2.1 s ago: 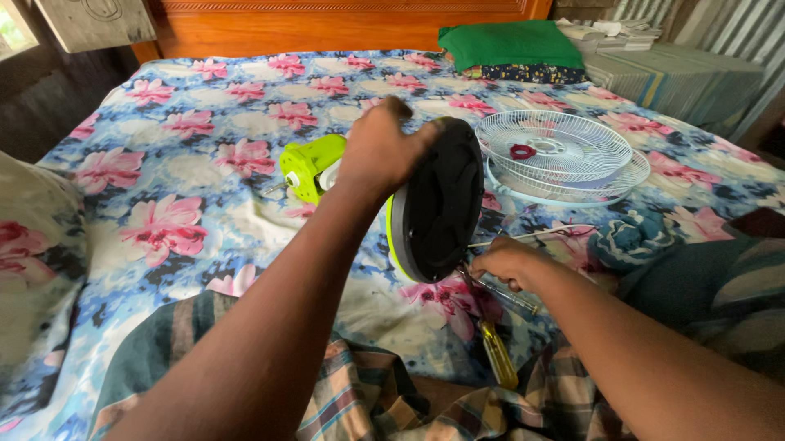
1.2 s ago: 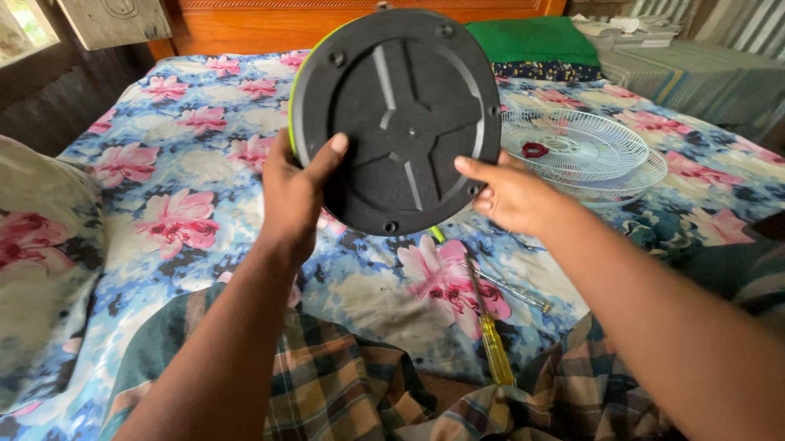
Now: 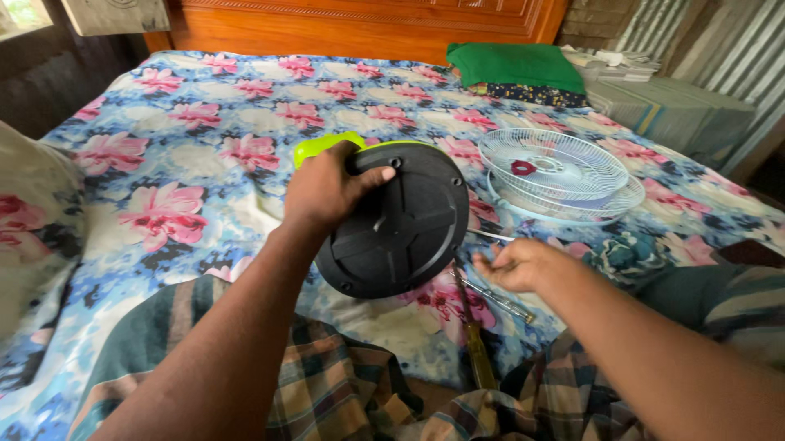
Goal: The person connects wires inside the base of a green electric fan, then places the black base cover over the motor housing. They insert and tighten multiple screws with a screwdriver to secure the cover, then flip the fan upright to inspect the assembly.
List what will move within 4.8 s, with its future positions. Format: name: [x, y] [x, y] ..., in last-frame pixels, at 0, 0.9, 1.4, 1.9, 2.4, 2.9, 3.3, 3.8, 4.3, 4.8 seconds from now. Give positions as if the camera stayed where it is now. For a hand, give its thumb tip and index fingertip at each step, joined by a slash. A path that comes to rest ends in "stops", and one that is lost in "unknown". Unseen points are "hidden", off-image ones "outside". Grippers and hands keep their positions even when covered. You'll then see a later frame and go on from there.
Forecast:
green electric fan with black base: [390, 214] [385, 228] [387, 230] [387, 233] [383, 237] [384, 235] [380, 236] [382, 237] [381, 239] [389, 231]
small metal screw: hidden [478, 248] [467, 230] [444, 208] [412, 178] [414, 176] [410, 176] stops
left hand: [396, 177]/[358, 156] [403, 191]/[375, 166] [415, 186]/[385, 164] [412, 189]/[382, 169] [408, 191]/[380, 170] [408, 190]/[382, 168] [407, 191]/[380, 170] [407, 191]/[381, 171] [406, 192]/[380, 171] [415, 184]/[379, 171]
right hand: [494, 260]/[489, 250] [485, 240]/[480, 241] [476, 217]/[474, 226] [463, 197]/[457, 193] [426, 184]/[424, 178] [424, 179]/[424, 177] [420, 177]/[423, 181] [424, 176]/[428, 184] [419, 179]/[427, 186] [469, 334]/[493, 343]

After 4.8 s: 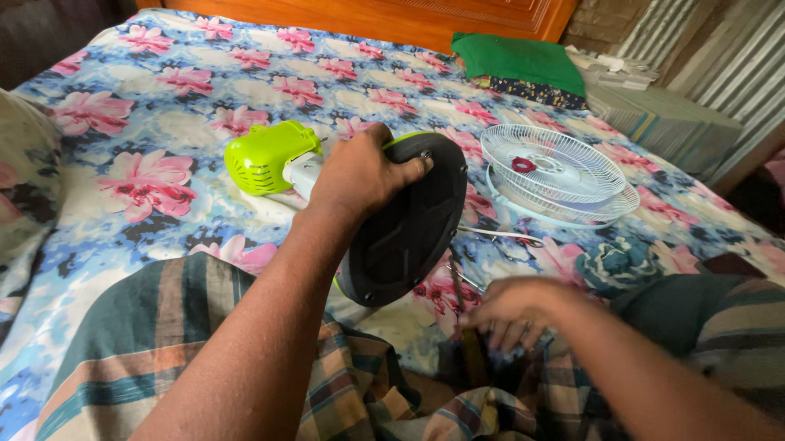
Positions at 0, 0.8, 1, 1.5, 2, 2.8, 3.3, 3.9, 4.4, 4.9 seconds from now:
yellow-handled screwdriver: [466, 328] [538, 224] [528, 234] [523, 228] [521, 223] [526, 210] [520, 213] [517, 215] [516, 214] [520, 219]
right hand: [463, 322]/[485, 332] [560, 251]/[566, 240] [548, 260]/[552, 244] [546, 255]/[545, 238] [541, 253]/[548, 231] [559, 213]/[553, 210] [569, 236]/[562, 225] [561, 232]/[561, 232] [561, 228]/[557, 232] [559, 220]/[560, 235]

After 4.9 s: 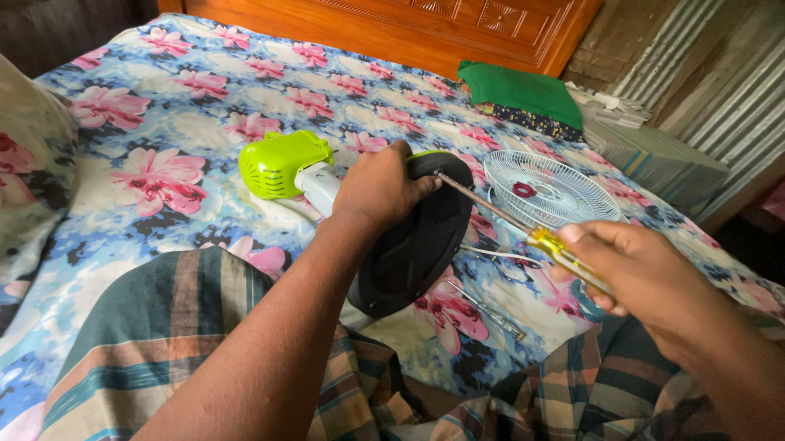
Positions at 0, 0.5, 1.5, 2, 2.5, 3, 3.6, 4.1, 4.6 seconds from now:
yellow-handled screwdriver: [536, 236] [535, 236] [526, 242] [519, 230] [513, 231] [516, 246] [515, 232] [517, 242] [516, 243]
left hand: [438, 184]/[406, 166] [434, 192]/[406, 164] [424, 197]/[405, 165] [421, 194]/[410, 167] [419, 196]/[402, 138] [419, 197]/[408, 174] stops
right hand: [568, 241]/[567, 256] [558, 257]/[555, 248] [534, 236]/[519, 239] [519, 238]/[510, 238] [522, 234]/[517, 235] [509, 237]/[501, 233] [498, 230]/[498, 247] [486, 220]/[489, 241] [482, 208]/[484, 220]

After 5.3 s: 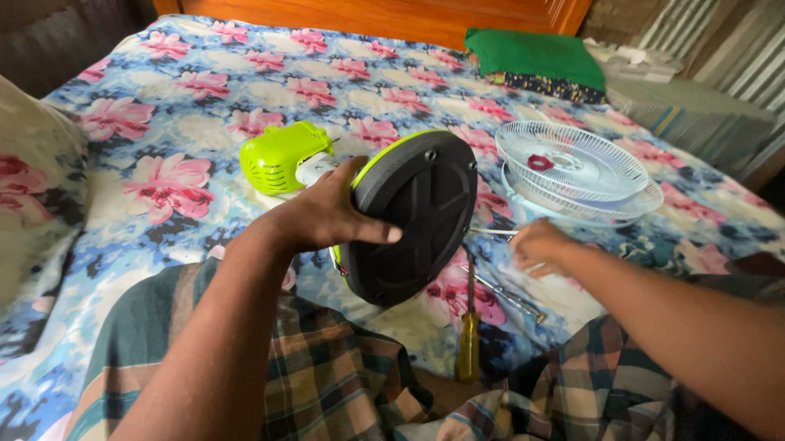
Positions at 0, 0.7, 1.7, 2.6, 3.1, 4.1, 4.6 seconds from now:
green electric fan with black base: [395, 208] [393, 167] [360, 119] [290, 117] [246, 103] [295, 70] [402, 143]
left hand: [397, 235]/[378, 166] [378, 141]/[325, 115] [250, 59]/[244, 82] [160, 59]/[168, 49] [111, 63]/[121, 51] [184, 6]/[173, 2] [361, 116]/[333, 96]
right hand: [514, 249]/[509, 247] [498, 203]/[498, 199] [466, 108]/[453, 112] [437, 96]/[426, 96] [460, 107]/[460, 112] [477, 107]/[475, 102] [455, 118]/[453, 112]

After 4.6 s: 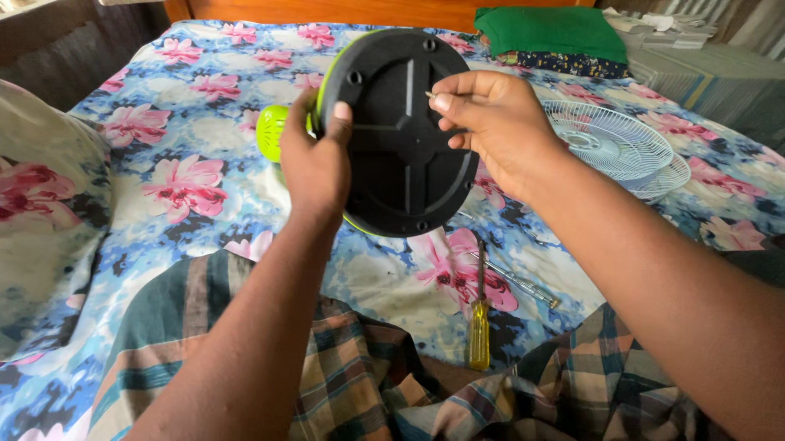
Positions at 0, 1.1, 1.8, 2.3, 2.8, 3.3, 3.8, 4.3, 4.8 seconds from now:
green electric fan with black base: [390, 132] [401, 201] [394, 194] [390, 194] [398, 195] [403, 201] stops
yellow-handled screwdriver: [480, 305] [480, 305] [480, 305] [480, 305] [475, 311] [556, 206] [509, 241] [498, 222] [498, 227]
small metal screw: [429, 94] [413, 167] [403, 173] [401, 174] [400, 176] [400, 176] [400, 176] [400, 176] hidden
left hand: [345, 108]/[318, 90] [403, 197]/[382, 176] [400, 205]/[370, 173] [400, 207]/[368, 171] [398, 206]/[366, 171] [401, 201]/[364, 171] [400, 197]/[365, 173] stops
right hand: [439, 101]/[438, 96] [426, 172]/[421, 171] [414, 175]/[412, 172] [409, 180]/[416, 184] [461, 311]/[483, 325] [572, 238]/[574, 234] [520, 264]/[533, 253] [534, 226]/[534, 225] [529, 218]/[527, 243]

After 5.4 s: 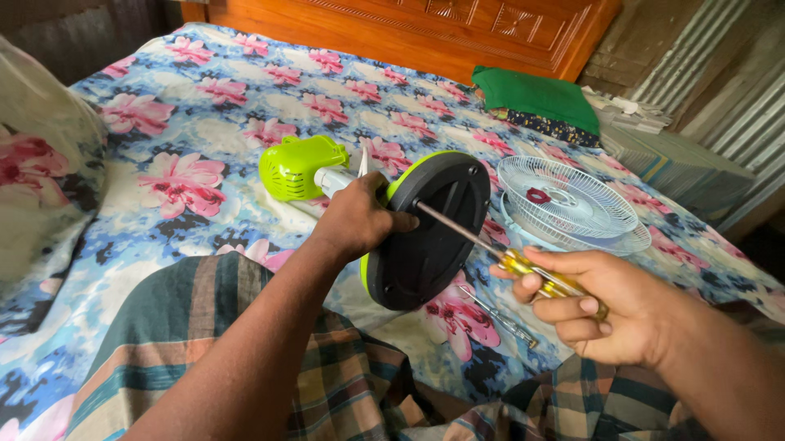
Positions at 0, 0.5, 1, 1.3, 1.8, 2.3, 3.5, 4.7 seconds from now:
green electric fan with black base: [413, 224] [409, 225] [408, 230] [407, 227] [408, 226] [403, 226] [410, 219] [391, 224]
yellow-handled screwdriver: [508, 260] [505, 250] [505, 258] [502, 252] [504, 247] [488, 260] [499, 337] [499, 337]
left hand: [413, 225]/[390, 197] [408, 225]/[383, 206] [407, 228]/[387, 212] [408, 227]/[387, 213] [408, 226]/[386, 211] [405, 224]/[383, 210] [359, 176]/[346, 161] [180, 181]/[134, 209]
right hand: [524, 247]/[514, 273] [510, 240]/[497, 262] [495, 247]/[490, 262] [495, 233]/[475, 253] [487, 254]/[477, 242] [465, 244]/[456, 241] [489, 248]/[497, 214] [455, 223]/[455, 180]

